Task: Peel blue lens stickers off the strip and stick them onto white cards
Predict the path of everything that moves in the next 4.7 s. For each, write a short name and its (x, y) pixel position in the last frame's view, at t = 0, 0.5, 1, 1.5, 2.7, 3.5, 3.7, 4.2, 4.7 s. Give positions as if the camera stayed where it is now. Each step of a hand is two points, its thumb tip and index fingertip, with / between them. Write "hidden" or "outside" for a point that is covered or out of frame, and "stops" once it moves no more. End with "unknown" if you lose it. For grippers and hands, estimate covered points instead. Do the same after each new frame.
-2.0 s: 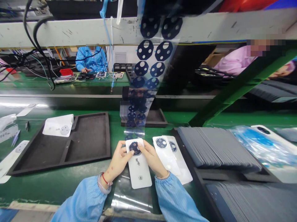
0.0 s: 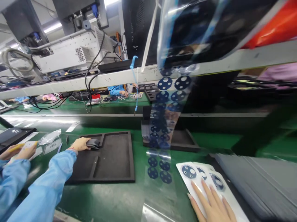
white phone-back card: hidden (112, 158) (114, 162) (111, 150) (166, 192) (170, 198) stops
stack of white cards: (93, 144) (112, 161) (114, 164) stops
clear strip of blue stickers: (162, 123) (162, 123) (162, 123) (163, 122) (167, 115) stops
left hand: (90, 148)/(91, 143) (116, 161)/(116, 157) (115, 165)/(120, 153) (114, 143)/(112, 141) (159, 170)/(159, 168) (162, 183)/(163, 171) (162, 183)/(163, 172) (162, 183)/(163, 171) (161, 177)/(162, 170)

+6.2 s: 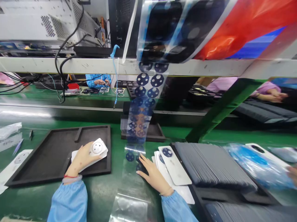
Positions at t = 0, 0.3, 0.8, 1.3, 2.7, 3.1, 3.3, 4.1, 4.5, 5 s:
white phone-back card: (90, 154) (103, 152) (124, 169) (125, 168) (133, 172) stops
round blue lens sticker: (141, 168) (141, 168) (138, 170) (139, 170) (132, 158) stops
left hand: (100, 153)/(97, 142) (110, 153)/(106, 138) (125, 153)/(134, 157) (123, 152)/(134, 157) (131, 162)/(129, 154) stops
right hand: (138, 170)/(137, 157) (140, 168)/(137, 159) (140, 167)/(138, 165) (137, 171)/(136, 163) (132, 157)/(136, 157) stops

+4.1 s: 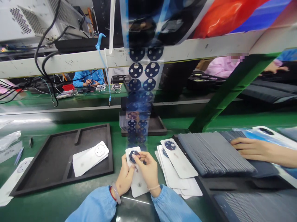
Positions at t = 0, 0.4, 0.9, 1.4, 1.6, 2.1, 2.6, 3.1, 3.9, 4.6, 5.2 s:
white phone-back card: (137, 172) (136, 172) (138, 172) (138, 173) (138, 173) (135, 172) (138, 176) (139, 176) (131, 163) (180, 158) (180, 158)
white phone-back card: (91, 158) (91, 158) (91, 158) (91, 158) (91, 158) (91, 158) (91, 158) (91, 158) (91, 158) (92, 157) (119, 167)
round blue lens sticker: (135, 157) (136, 156) (135, 157) (135, 157) (135, 158) (132, 158) (136, 161) (137, 161) (129, 153) (173, 146) (173, 146)
left hand: (134, 163)/(131, 153) (132, 162)/(130, 152) (133, 163)/(131, 152) (134, 163)/(131, 152) (134, 164)/(131, 153) (131, 160)/(129, 159) (136, 163)/(131, 160) (136, 163)/(133, 161) (129, 157)/(127, 155) (102, 156)/(98, 144) (119, 153)/(126, 150)
right hand: (134, 156)/(138, 155) (136, 155)/(140, 154) (135, 156)/(139, 155) (135, 157)/(138, 156) (134, 157)/(138, 156) (133, 158)/(146, 146) (137, 154)/(135, 155) (132, 158)/(135, 157) (131, 173)/(137, 148) (134, 160)/(132, 145) (133, 159)/(130, 157)

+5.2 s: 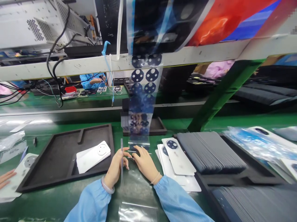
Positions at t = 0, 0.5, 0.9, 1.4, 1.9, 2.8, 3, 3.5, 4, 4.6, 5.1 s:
white phone-back card: (122, 163) (130, 162) (143, 170) (143, 170) (143, 171) (142, 171) (142, 173) (142, 175) (138, 175) (139, 167) (174, 152)
round blue lens sticker: (132, 152) (145, 152) (140, 156) (139, 157) (139, 157) (139, 158) (138, 159) (139, 161) (135, 158) (134, 154) (166, 141)
left hand: (121, 150)/(128, 148) (130, 152)/(126, 152) (140, 162)/(137, 157) (139, 164)/(138, 156) (141, 165)/(138, 157) (139, 165)/(137, 160) (138, 163)/(137, 163) (136, 162)/(135, 164) (133, 158)/(132, 161) (132, 157)/(132, 159) (113, 150)/(110, 141)
right hand: (134, 157)/(131, 156) (143, 151)/(146, 153) (140, 154)/(142, 157) (139, 155)/(141, 159) (138, 156)/(141, 159) (139, 157)/(141, 161) (138, 158)/(140, 163) (136, 158)/(140, 152) (136, 160)/(135, 153) (138, 158)/(139, 148) (164, 153)/(170, 138)

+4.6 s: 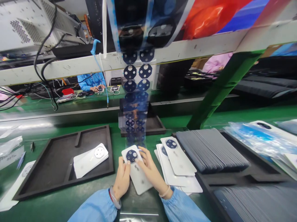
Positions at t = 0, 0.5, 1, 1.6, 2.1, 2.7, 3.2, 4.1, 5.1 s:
white phone-back card: (137, 170) (173, 153) (179, 155) stops
white phone-back card: (91, 160) (90, 162) (92, 154) (124, 171) (133, 175) (141, 177) (142, 178) (143, 179) (143, 181)
round blue lens sticker: (132, 156) (165, 141) (171, 143) stops
round blue lens sticker: hidden (142, 157) (142, 157) (144, 167) (143, 158) (140, 161) (140, 161) (140, 162) (138, 163)
left hand: (130, 160)/(131, 162) (110, 152)/(108, 144) (104, 153)/(97, 141) (123, 155)/(131, 157) (136, 162)/(132, 161) (138, 168)/(136, 160) (140, 169)/(137, 161) (140, 169)/(137, 160) (138, 169)/(137, 163)
right hand: (136, 161)/(137, 150) (163, 154)/(168, 138) (140, 160)/(137, 147) (140, 168)/(142, 168) (141, 155)/(141, 153) (139, 156)/(141, 158) (139, 157)/(141, 159) (140, 158)/(141, 161) (138, 160)/(139, 163)

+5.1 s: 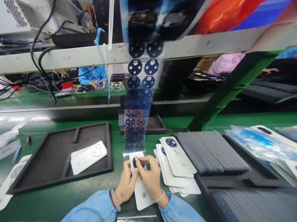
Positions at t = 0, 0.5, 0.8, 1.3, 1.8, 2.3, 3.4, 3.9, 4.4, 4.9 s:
white phone-back card: (142, 181) (135, 177) (133, 179) (136, 182) (158, 167) (177, 163) stops
white phone-back card: (90, 158) (90, 158) (90, 158) (90, 158) (90, 158) (92, 157) (126, 177) (121, 174) (107, 166) (106, 164)
clear strip of blue stickers: (139, 103) (139, 103) (139, 103) (139, 103) (139, 103) (137, 106) (141, 121) (136, 118) (128, 113) (129, 110)
round blue lens sticker: (137, 162) (131, 162) (131, 163) (134, 163) (153, 151) (169, 150) stops
left hand: (137, 168)/(136, 161) (130, 162)/(127, 165) (129, 161)/(127, 166) (131, 161)/(129, 164) (124, 158)/(127, 156) (102, 157)/(97, 144) (138, 172)/(135, 168) (121, 154)/(138, 165) (102, 146)/(122, 148) (101, 146)/(119, 146)
right hand: (137, 159)/(138, 162) (136, 161)/(135, 153) (135, 161)/(140, 145) (136, 158)/(134, 154) (155, 145)/(154, 147) (141, 150)/(144, 136) outside/(132, 202) (139, 193)/(137, 176) (126, 176)/(123, 158) (130, 169)/(123, 169)

